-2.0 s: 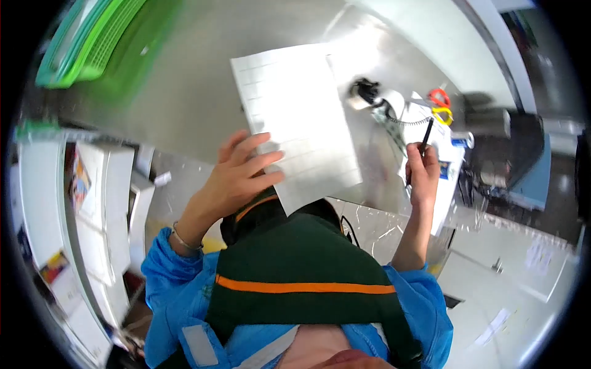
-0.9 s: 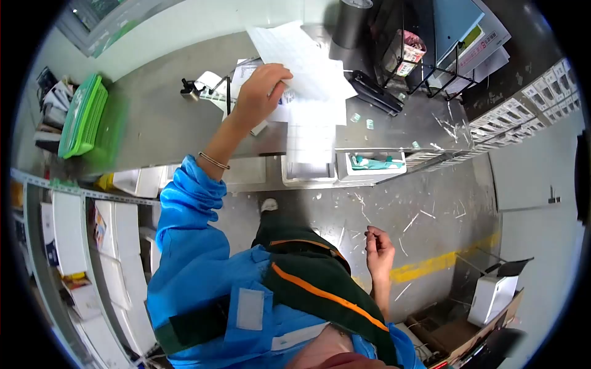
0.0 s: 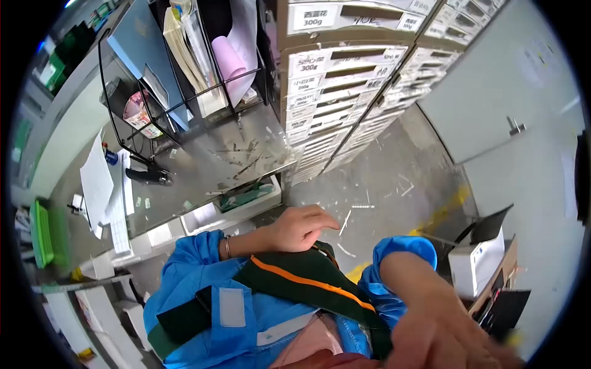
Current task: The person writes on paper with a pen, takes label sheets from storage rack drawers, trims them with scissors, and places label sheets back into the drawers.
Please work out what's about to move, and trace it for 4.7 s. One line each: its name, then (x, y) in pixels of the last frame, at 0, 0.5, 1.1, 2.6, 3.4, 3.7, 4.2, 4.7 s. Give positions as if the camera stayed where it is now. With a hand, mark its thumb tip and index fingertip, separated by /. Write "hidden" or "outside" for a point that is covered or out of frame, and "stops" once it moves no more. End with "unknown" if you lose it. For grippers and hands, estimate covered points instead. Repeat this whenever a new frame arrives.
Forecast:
stack of white-backed label sheets: hidden hidden hidden (423, 3) (471, 30) (476, 23) (511, 25) outside
left hand: (318, 226)/(335, 227) (406, 193)/(413, 186) (425, 0)/outside (438, 74)/(440, 18) (445, 71)/(432, 50) (436, 30)/(435, 25) outside (479, 36)/(456, 13)
right hand: outside (479, 205)/(477, 204) (431, 181)/(422, 181) (468, 17)/(459, 2) (497, 57)/(486, 20) (499, 73)/(494, 38) (503, 62)/(506, 27) (487, 62)/(476, 33)

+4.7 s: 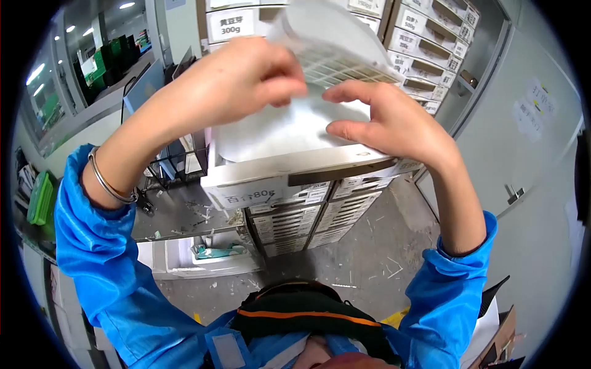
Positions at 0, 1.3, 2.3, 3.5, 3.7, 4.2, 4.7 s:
large green label sheet: hidden (286, 112) (354, 121) (485, 318) (496, 299) (523, 231) (540, 216)
stack of white-backed label sheets: (332, 46) (320, 43) hidden hidden hidden hidden hidden
left hand: (295, 104)/(286, 89) (276, 100)/(260, 95) (269, 89)/(294, 80) (479, 309)/(488, 301) (491, 285)/(499, 276) (520, 215)/(526, 206) (541, 199)/(543, 192)
right hand: (346, 124)/(341, 96) (322, 114)/(322, 112) (461, 212)/(474, 164) (485, 329)/(489, 325) (498, 309)/(501, 306) (521, 251)/(523, 250) (536, 238)/(536, 238)

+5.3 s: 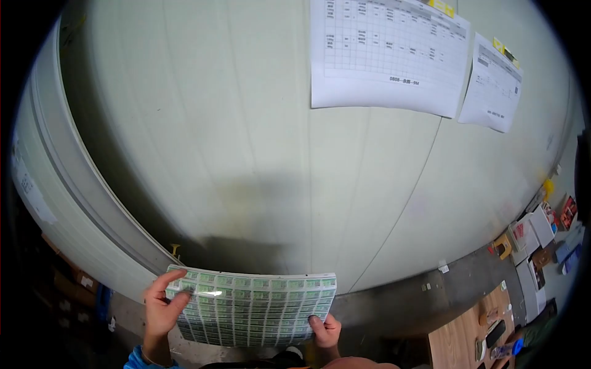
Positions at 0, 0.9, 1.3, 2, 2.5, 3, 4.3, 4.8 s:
large green label sheet: (251, 306) (196, 281) (180, 252) (150, 253) (137, 250) (146, 300) hidden hidden
left hand: (189, 296)/(181, 272) (148, 317)/(116, 296) (137, 310)/(102, 301) (134, 324)/(103, 338) (131, 323)/(105, 348) outside unknown
right hand: (311, 319)/(308, 312) (250, 234)/(241, 237) (220, 183)/(214, 194) (168, 190)/(167, 200) (151, 195)/(147, 206) (126, 230)/(111, 229) unknown

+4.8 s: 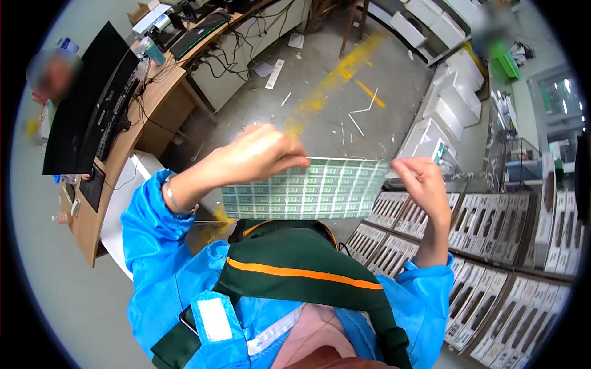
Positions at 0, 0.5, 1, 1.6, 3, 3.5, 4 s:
large green label sheet: (305, 189) (247, 73) (266, 31) (299, 29) (294, 17) (347, 45) (437, 100)
left hand: (306, 166)/(302, 162) (242, 52)/(244, 53) (246, 16)/(249, 17) (297, 14)/(296, 11) (290, 5)/(290, 5) outside (426, 17)/(419, 29)
right hand: (395, 168)/(397, 160) (332, 58)/(332, 56) (307, 25)/(306, 26) (311, 20)/(311, 15) (309, 11)/(304, 7) (404, 84)/(401, 79) (417, 170)/(418, 158)

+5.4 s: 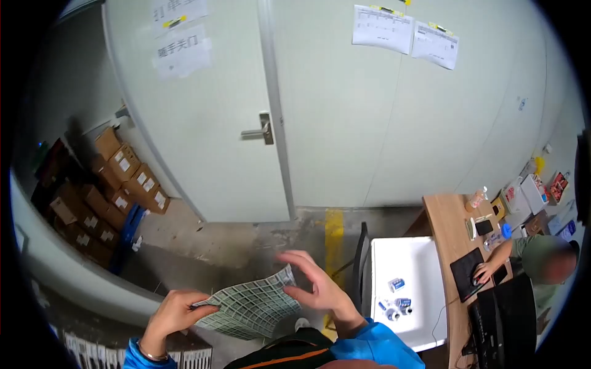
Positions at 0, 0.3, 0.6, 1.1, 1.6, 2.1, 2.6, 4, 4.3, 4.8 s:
large green label sheet: (248, 307) (276, 222) (287, 157) (318, 107) (324, 101) (325, 95) (311, 90) (110, 240) (96, 267) (114, 358)
narrow green label strip: hidden hidden hidden hidden hidden hidden (288, 96) (81, 258) (91, 301) hidden
left hand: (215, 314)/(211, 306) (273, 220)/(272, 216) (291, 154)/(290, 153) (328, 104)/(327, 103) (333, 98)/(333, 98) (332, 90)/(331, 89) (276, 96)/(274, 95) (83, 279)/(75, 279) (94, 307)/(88, 312) unknown
right hand: (285, 293)/(277, 268) (285, 216)/(281, 199) (296, 157)/(297, 153) (331, 109)/(330, 107) (337, 101)/(336, 100) (338, 95)/(337, 94) (326, 89)/(327, 86) (82, 207)/(79, 212) (62, 241)/(61, 255) unknown

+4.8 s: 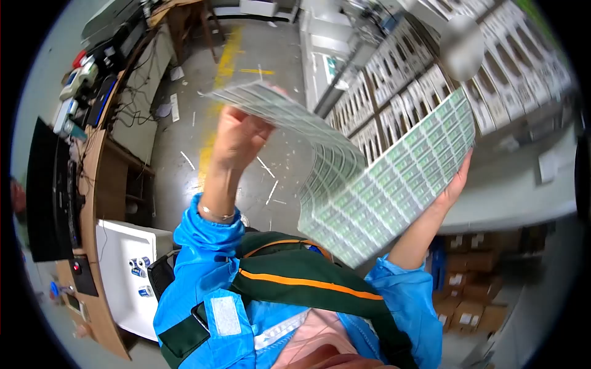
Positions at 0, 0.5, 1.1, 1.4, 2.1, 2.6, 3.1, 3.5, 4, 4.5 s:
large green label sheet: (397, 184) (221, 80) (112, 44) (93, 35) (96, 20) (74, 44) (88, 40) (128, 45) outside outside
narrow green label strip: (305, 134) (133, 57) (60, 62) (58, 58) (54, 80) (54, 106) (58, 81) (126, 71) (171, 54) (220, 8)
left hand: (269, 126)/(278, 86) (132, 87)/(135, 82) (64, 76)/(66, 75) (56, 72)/(58, 74) (51, 87)/(54, 86) (53, 105)/(54, 99) (61, 88)/(63, 85) (122, 76)/(122, 76) (163, 57)/(163, 57) (214, 8)/(214, 10)
right hand: (468, 150)/(451, 131) (267, 32)/(253, 30) (128, 16)/(127, 16) (103, 8)/(104, 12) (99, 3)/(103, 5) (74, 26)/(78, 24) (86, 23)/(90, 22) (133, 30)/(136, 32) (140, 10)/(144, 11) outside

